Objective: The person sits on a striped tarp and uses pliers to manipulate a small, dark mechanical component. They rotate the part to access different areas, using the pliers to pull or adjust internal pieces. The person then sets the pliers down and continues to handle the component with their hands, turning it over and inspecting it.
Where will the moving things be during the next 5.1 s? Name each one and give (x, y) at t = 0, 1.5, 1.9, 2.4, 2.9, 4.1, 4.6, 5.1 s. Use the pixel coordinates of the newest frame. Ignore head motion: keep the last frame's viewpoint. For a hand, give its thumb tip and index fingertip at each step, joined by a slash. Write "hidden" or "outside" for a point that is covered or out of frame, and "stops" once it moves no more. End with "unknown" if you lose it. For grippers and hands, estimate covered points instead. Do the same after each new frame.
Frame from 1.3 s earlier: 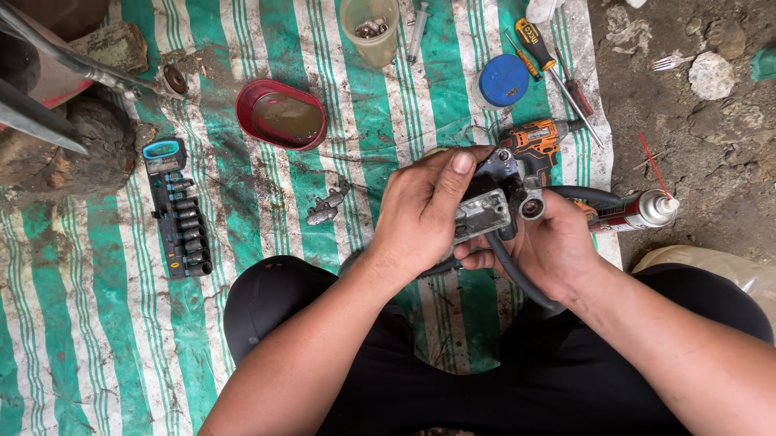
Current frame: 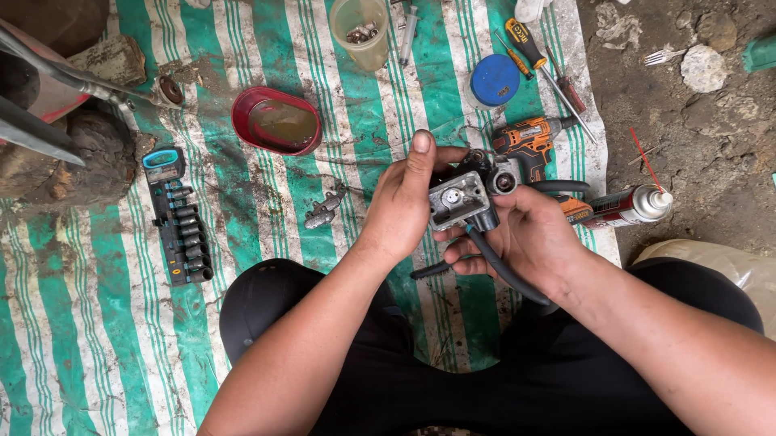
black metal brake master cylinder: (468, 194) (439, 201) (439, 202) (449, 205) (444, 201) (448, 209) (473, 198) (479, 210)
long-nose pliers with gray handles: (503, 218) (491, 210) (501, 214) (513, 222) (513, 222) (518, 234) (521, 211) (526, 208)
left hand: (428, 134)/(473, 155) (377, 134)/(438, 150) (377, 131)/(444, 150) (410, 134)/(454, 159) (424, 138)/(464, 143) (371, 123)/(467, 148) (402, 102)/(476, 137) (442, 130)/(461, 165)
right hand: (500, 191)/(451, 212) (452, 221)/(465, 188) (466, 229)/(472, 192) (484, 222)/(481, 190) (476, 239)/(468, 184) (485, 246)/(482, 195) (508, 204)/(486, 159) (514, 226)/(496, 166)

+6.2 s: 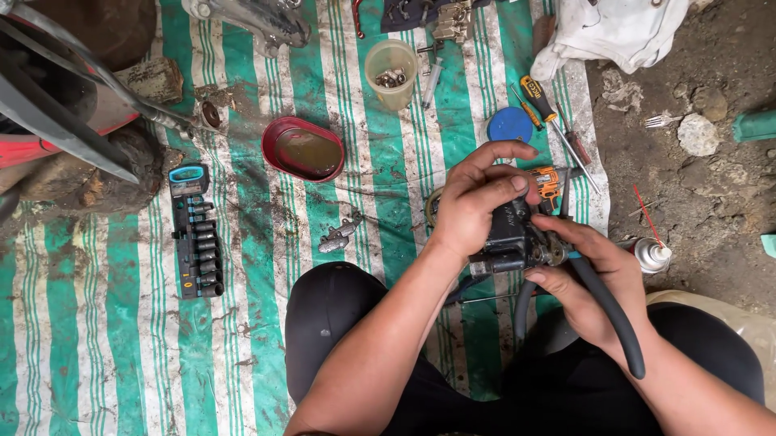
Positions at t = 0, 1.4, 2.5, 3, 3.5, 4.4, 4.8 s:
long-nose pliers with gray handles: (570, 264) (566, 273) (581, 215) (580, 213) (582, 250) (579, 282) (579, 285)
left hand: (517, 188)/(530, 154) (522, 161)/(531, 186) (480, 164)/(523, 207) (438, 166)/(511, 200) (433, 161)/(506, 193) (442, 162)/(515, 195) (448, 167)/(514, 197)
right hand: (529, 281)/(537, 225) (520, 293)/(533, 225) (588, 191)/(552, 179) (592, 201)/(559, 183) (519, 306)/(548, 207) (533, 284)/(550, 228) (540, 282)/(547, 231)

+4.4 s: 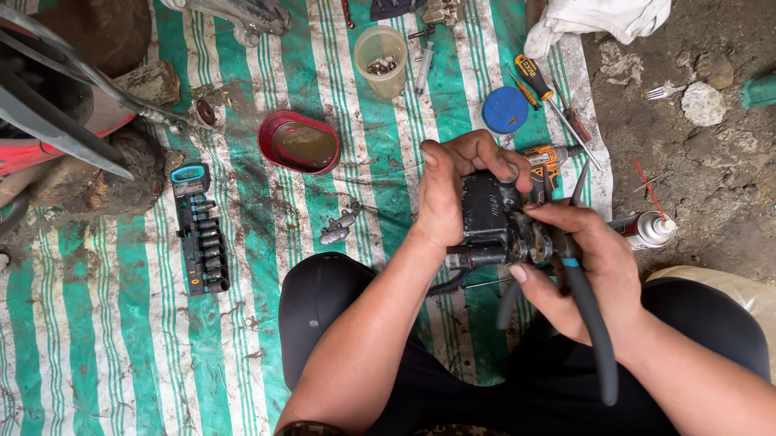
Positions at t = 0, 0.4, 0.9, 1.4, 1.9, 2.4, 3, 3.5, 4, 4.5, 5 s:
black metal brake master cylinder: (491, 219) (490, 219) (494, 225) (496, 224) (493, 223) (495, 223) (490, 224) (487, 209) (482, 227) (452, 185) (451, 157)
long-nose pliers with gray handles: (567, 266) (568, 269) (574, 279) (578, 277) (564, 275) (562, 276) (557, 279) (550, 260) (545, 278) (516, 274) (451, 281)
left hand: (420, 151)/(497, 182) (426, 156)/(497, 183) (423, 160)/(510, 183) (411, 168)/(503, 191) (436, 152)/(498, 188) (445, 152)/(501, 185) (502, 171)/(519, 141) (434, 134)/(508, 143) (412, 149)/(507, 175) (403, 102)/(440, 133) (423, 115)/(432, 139)
right hand: (522, 270)/(537, 213) (529, 268)/(533, 216) (524, 281)/(537, 226) (526, 278)/(541, 227) (521, 273)/(541, 221) (527, 272)/(543, 218) (522, 276)/(540, 214) (503, 260)/(521, 194) (500, 280)/(520, 218) (533, 254)/(493, 229) (469, 256)/(448, 243)

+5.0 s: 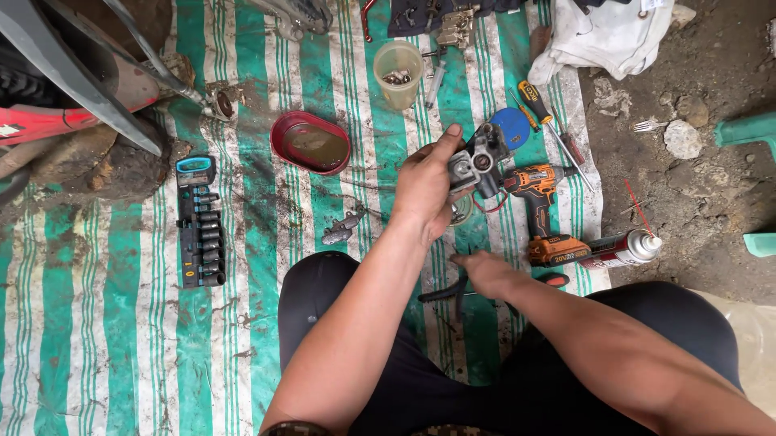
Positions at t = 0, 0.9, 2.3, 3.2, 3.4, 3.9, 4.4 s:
black metal brake master cylinder: (478, 165) (509, 193) (546, 212) (545, 232) (547, 232) (550, 236) (565, 229)
long-nose pliers with gray handles: (462, 288) (440, 246) stops
left hand: (456, 124)/(459, 148) (494, 146)/(491, 131) (554, 260)/(536, 158) (533, 269)/(538, 191) (534, 272)/(541, 188) (539, 269)/(550, 194) (552, 268)/(564, 182)
right hand: (474, 269)/(453, 256) (546, 140)/(504, 157) (563, 176)/(526, 171) (555, 199)/(532, 200) (559, 198)/(535, 197) (564, 194)/(544, 195) (582, 195)/(556, 194)

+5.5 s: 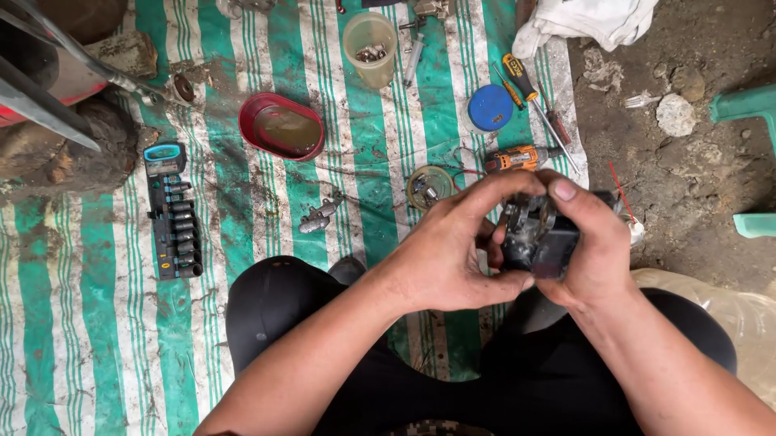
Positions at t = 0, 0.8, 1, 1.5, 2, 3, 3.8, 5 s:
black metal brake master cylinder: (541, 234) (555, 236) (556, 240) (559, 241) (569, 230) (564, 249) (563, 256) hidden
left hand: (514, 278)/(535, 189) (534, 285)/(553, 179) (537, 286)/(547, 208) (540, 288)/(554, 204) (545, 287)/(571, 178) (548, 301)/(566, 195) (548, 304)/(562, 211) unknown
right hand: (562, 191)/(527, 181) (588, 180)/(537, 192) (583, 194)/(538, 189) (590, 191)/(542, 191) (612, 177)/(552, 194) (601, 195)/(532, 209) (599, 205)/(536, 211) (495, 374)/(516, 325)

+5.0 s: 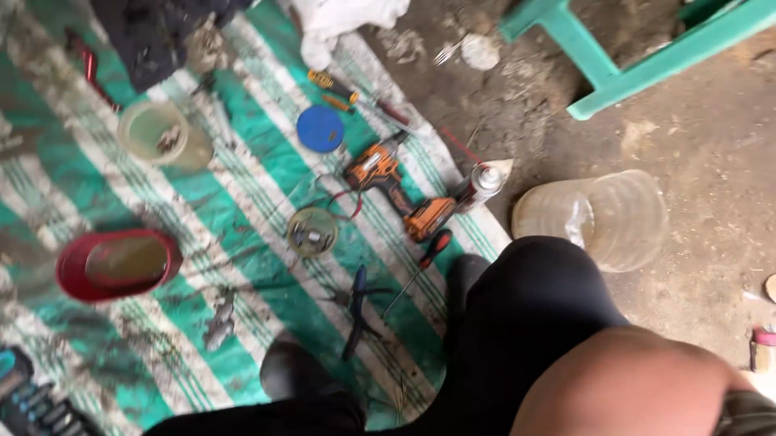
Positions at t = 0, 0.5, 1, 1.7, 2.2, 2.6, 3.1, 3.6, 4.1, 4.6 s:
black metal brake master cylinder: hidden hidden hidden (228, 315) (229, 317) (282, 368) (463, 298) (461, 307) (458, 306) (454, 301)
right hand: outside outside outside (239, 248)/(173, 279) outside/(186, 431) outside (432, 394)/(433, 377) (469, 389)/(460, 319) (486, 396)/(474, 317) (476, 382)/(457, 320)

